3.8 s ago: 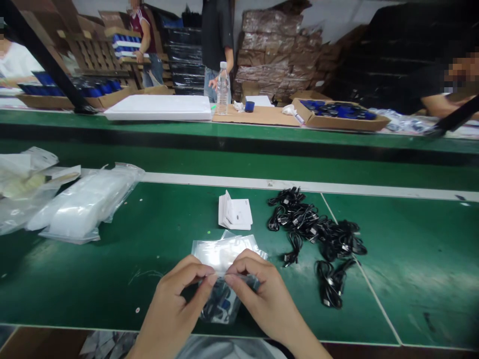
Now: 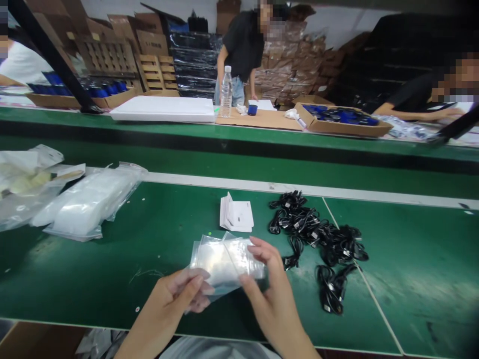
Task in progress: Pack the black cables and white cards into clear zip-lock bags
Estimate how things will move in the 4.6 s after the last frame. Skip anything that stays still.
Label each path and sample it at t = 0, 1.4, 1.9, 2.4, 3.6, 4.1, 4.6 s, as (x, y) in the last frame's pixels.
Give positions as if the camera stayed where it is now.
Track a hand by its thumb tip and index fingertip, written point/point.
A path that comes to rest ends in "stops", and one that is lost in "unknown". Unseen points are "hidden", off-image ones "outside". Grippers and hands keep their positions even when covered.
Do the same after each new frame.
clear zip-lock bag: (226, 264) (222, 274) (201, 273) (201, 263) (192, 253) (181, 231) (195, 235)
white printed card: hidden hidden hidden hidden (241, 212) (208, 289) (220, 277)
left hand: (206, 276)/(210, 278) (220, 288)/(220, 293) (223, 284)/(220, 303) (210, 283)/(209, 299) (192, 265)/(191, 283) (183, 245)/(187, 252) (195, 250)/(195, 263)
right hand: (239, 273)/(241, 258) (224, 283)/(222, 293) (231, 289)/(215, 272) (233, 275)/(227, 277) (242, 206)/(243, 216) (207, 286)/(216, 255) (227, 279)/(218, 270)

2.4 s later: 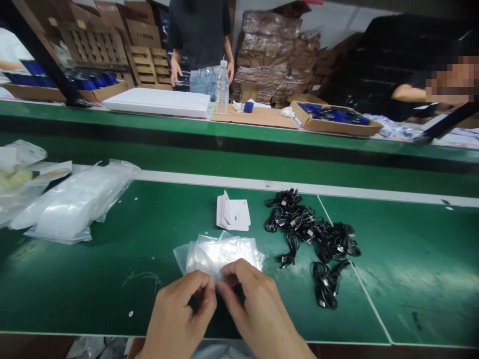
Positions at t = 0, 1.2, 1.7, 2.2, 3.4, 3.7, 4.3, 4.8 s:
clear zip-lock bag: (198, 263) (188, 253) (177, 231) (191, 235) (212, 251) (212, 248) (214, 244) (208, 239)
white printed card: hidden (239, 211) (206, 291) (217, 278) (209, 248) (209, 245) (216, 239) (208, 233)
coiled black cable: (290, 250) (290, 250) (290, 250) (290, 250) (286, 251) (246, 278) (260, 280) (227, 287)
left hand: (207, 284)/(207, 300) (189, 266)/(188, 285) (179, 246)/(183, 253) (192, 251)/(191, 264) (225, 276)/(228, 280) (222, 270)/(225, 278) (222, 268)/(224, 279) (208, 261)/(209, 275)
right hand: (231, 275)/(224, 277) (240, 204)/(240, 215) (204, 287)/(213, 256) (226, 280)/(216, 271) (289, 246)/(297, 260) (253, 272)/(249, 270) (255, 262)/(250, 285) (230, 289)/(222, 304)

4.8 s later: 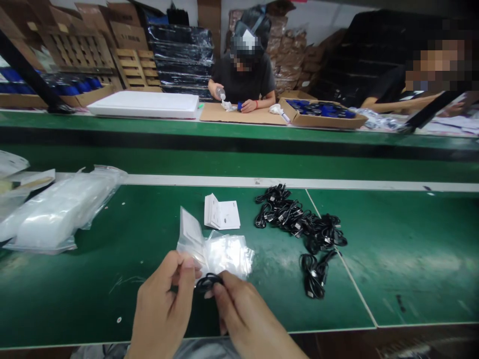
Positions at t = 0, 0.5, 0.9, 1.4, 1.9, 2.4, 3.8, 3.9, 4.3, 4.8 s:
clear zip-lock bag: (192, 239) (201, 256) (183, 248) (196, 236) (192, 245) (198, 250) (208, 248) (208, 251) (210, 252) (213, 255)
white printed card: (192, 233) (201, 252) (182, 242) (195, 227) (189, 240) (195, 244) (206, 242) (206, 245) (209, 247) (211, 251)
coiled black cable: (213, 285) (180, 342) (222, 278) (216, 275) (215, 271) (223, 277) (213, 269) (216, 268) (213, 257) (212, 256)
left hand: (191, 262)/(193, 275) (190, 255)/(185, 285) (179, 259)/(181, 276) (193, 270)/(200, 270) (193, 276)/(203, 276) (200, 276)/(209, 273) (204, 282)/(212, 281) (206, 284)/(214, 285) stops
right hand: (214, 288)/(207, 303) (188, 343)/outside (225, 294)/(207, 270) (225, 267)/(208, 283) (226, 265)/(207, 255) (222, 277)/(213, 261) (225, 285)/(211, 254) (228, 280)/(213, 254) (232, 268)/(223, 262) (225, 268)/(216, 264)

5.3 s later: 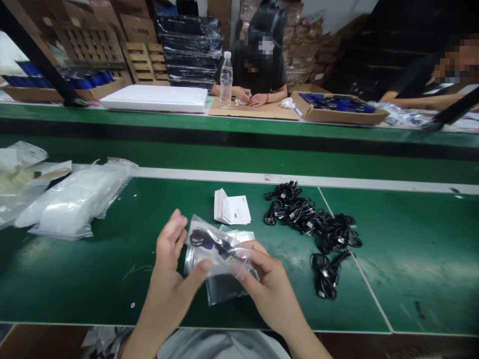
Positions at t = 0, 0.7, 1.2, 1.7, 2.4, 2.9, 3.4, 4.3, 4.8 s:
clear zip-lock bag: (217, 251) (221, 266) (218, 256) (218, 276) (221, 301) (223, 292) (227, 280) (218, 278) (224, 286)
white printed card: (214, 248) (215, 266) (215, 256) (216, 279) (222, 308) (224, 298) (227, 286) (225, 290) (224, 293)
coiled black cable: (213, 244) (214, 266) (214, 261) (215, 277) (218, 304) (222, 297) (225, 285) (226, 289) (226, 291)
left hand: (209, 254)/(197, 227) (226, 268)/(222, 258) (215, 261)/(211, 245) (218, 269)/(216, 287) (205, 259)/(216, 275) (209, 255)/(215, 268) (208, 263)/(210, 276) (202, 261)/(213, 271) (215, 260)/(216, 274)
right hand: (233, 262)/(225, 261) (240, 258)/(236, 271) (244, 257)/(236, 255) (233, 263)/(238, 268) (229, 267)/(236, 287) (236, 266)/(237, 280) (246, 259)/(248, 276) (225, 264)/(221, 284) (236, 263)/(238, 280)

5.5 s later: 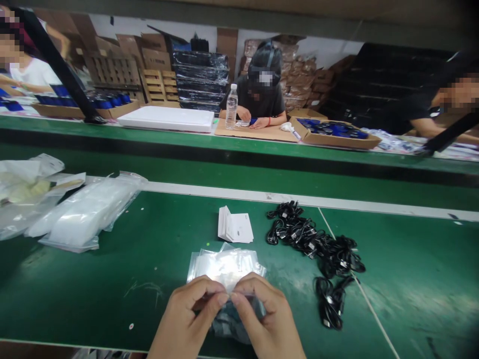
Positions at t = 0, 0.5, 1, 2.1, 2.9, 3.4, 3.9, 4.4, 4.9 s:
clear zip-lock bag: hidden (223, 293) (227, 296) (225, 287) (215, 276) (213, 272) (211, 272) (215, 263) (210, 257)
right hand: (236, 292)/(231, 307) (219, 314)/(218, 277) (226, 298)/(229, 278) (224, 284)/(224, 297) (237, 283)/(234, 299) unknown

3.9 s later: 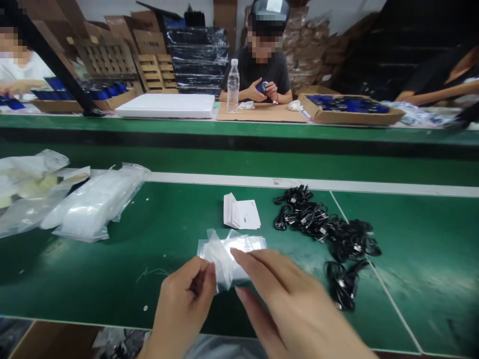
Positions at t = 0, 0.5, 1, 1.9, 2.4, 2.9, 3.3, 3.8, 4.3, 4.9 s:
clear zip-lock bag: (219, 258) (223, 250) (217, 244) (197, 225) (189, 227) (180, 227) (193, 232) (211, 257) (219, 254) (218, 251)
white printed card: hidden hidden (235, 212) (224, 262) (202, 289) (209, 280) (220, 272) (217, 258) (216, 252) (216, 250)
coiled black cable: (338, 284) (338, 284) (338, 284) (338, 284) (338, 284) (338, 284) (338, 284) (338, 284) (340, 277) (246, 277)
left hand: (214, 266)/(210, 289) (211, 271)/(209, 290) (213, 257)/(214, 274) (189, 243)/(194, 254) (181, 242)/(185, 258) (175, 244)/(179, 256) (202, 256)/(205, 265) (225, 282)/(230, 288) (237, 269)/(232, 280) (233, 266)/(239, 270)

